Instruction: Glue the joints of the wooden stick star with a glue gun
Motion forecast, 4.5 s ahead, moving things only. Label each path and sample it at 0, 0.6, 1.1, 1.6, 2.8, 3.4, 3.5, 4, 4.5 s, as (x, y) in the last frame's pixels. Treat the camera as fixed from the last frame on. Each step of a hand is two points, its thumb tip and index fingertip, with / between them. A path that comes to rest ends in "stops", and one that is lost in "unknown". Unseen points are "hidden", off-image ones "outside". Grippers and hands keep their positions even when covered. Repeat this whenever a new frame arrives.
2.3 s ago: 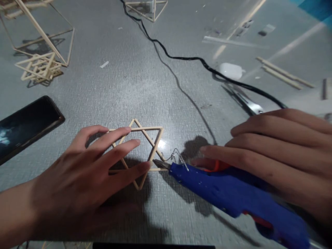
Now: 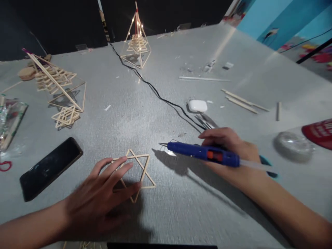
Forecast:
blue hot glue gun: (205, 151) (157, 116) (149, 103) (141, 120) (141, 125) stops
left hand: (125, 206)/(140, 187) (130, 215)/(138, 185) (130, 207)/(139, 184) (131, 206)/(139, 184) (130, 203)/(141, 185) stops
right hand: (195, 152)/(198, 138) (156, 129)/(157, 114) (153, 111)/(154, 103) (146, 124)/(142, 118) (145, 128)/(142, 124) (145, 129)/(142, 125) (145, 128)/(142, 125) (146, 128)/(141, 124) (146, 127)/(144, 126)

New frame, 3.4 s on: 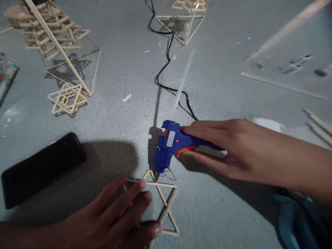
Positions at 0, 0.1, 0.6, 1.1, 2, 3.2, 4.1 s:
right hand: (184, 151)/(174, 138) (185, 151)/(175, 139) (186, 151)/(173, 137) (189, 152)/(180, 143) (190, 152)/(178, 141) (189, 153)/(181, 142) (191, 155)/(189, 147)

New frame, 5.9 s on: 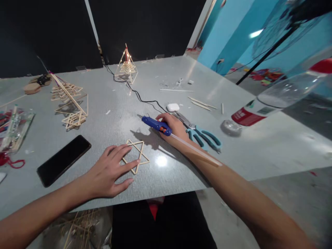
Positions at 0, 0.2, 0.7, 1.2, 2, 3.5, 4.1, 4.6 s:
blue hot glue gun: (157, 124) (159, 121) (162, 120) (163, 119) (178, 153) (173, 160) stops
right hand: (160, 130)/(157, 121) (162, 128)/(159, 119) (165, 127)/(161, 117) (165, 126)/(162, 117) (168, 144)/(166, 146) (164, 144)/(161, 148) (161, 146)/(162, 150) (161, 145)/(163, 150)

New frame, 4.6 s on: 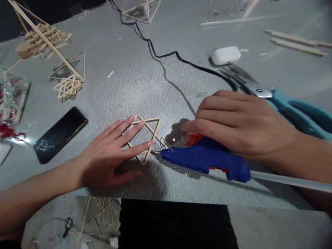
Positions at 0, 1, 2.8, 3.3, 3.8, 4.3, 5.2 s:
blue hot glue gun: (206, 156) (196, 152) (266, 88) (260, 84) (269, 76) (257, 74) (258, 77)
wooden stick star: (142, 138) (142, 138) (142, 136) (142, 136) (141, 136) (136, 138) (134, 131)
left hand: (136, 168)/(151, 144) (136, 167)/(150, 145) (134, 163)/(151, 144) (133, 162)/(151, 144) (133, 165)/(137, 116) (111, 153)/(143, 104) (135, 157)/(130, 108)
right hand: (188, 126)/(188, 134) (169, 121)/(184, 127) (228, 98)/(227, 80) (232, 91)/(230, 76) (242, 82)/(240, 68) (237, 85)/(241, 65) (241, 88)/(242, 67)

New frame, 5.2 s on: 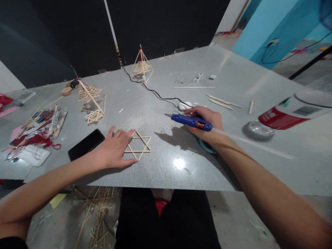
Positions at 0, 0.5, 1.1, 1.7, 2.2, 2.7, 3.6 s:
blue hot glue gun: (192, 122) (190, 129) (184, 120) (194, 108) (183, 152) (186, 158) (185, 158)
wooden stick star: (136, 144) (142, 146) (145, 145) (145, 147) stops
left hand: (136, 160)/(135, 131) (147, 158)/(141, 133) (135, 167)/(148, 147) (134, 168)/(148, 151) (137, 166)/(149, 151) stops
right hand: (188, 126)/(185, 117) (185, 131)/(182, 124) (180, 129)/(187, 118) (182, 120)/(193, 115) (183, 141)/(179, 140) (185, 143)/(179, 145) (181, 147)/(178, 147)

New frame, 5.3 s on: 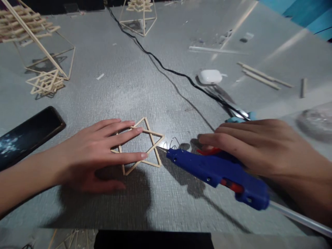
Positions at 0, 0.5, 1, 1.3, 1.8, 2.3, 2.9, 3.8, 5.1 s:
blue hot glue gun: (218, 172) (218, 171) (219, 170) (218, 170) (218, 169) (228, 158) (227, 147) (216, 137) hidden
right hand: (215, 140)/(204, 143) (215, 141)/(202, 146) (214, 141)/(203, 143) (216, 140)/(201, 143) (219, 139)/(203, 140) (209, 143)/(211, 142) (203, 131)/(213, 140) (192, 127)/(212, 136) unknown

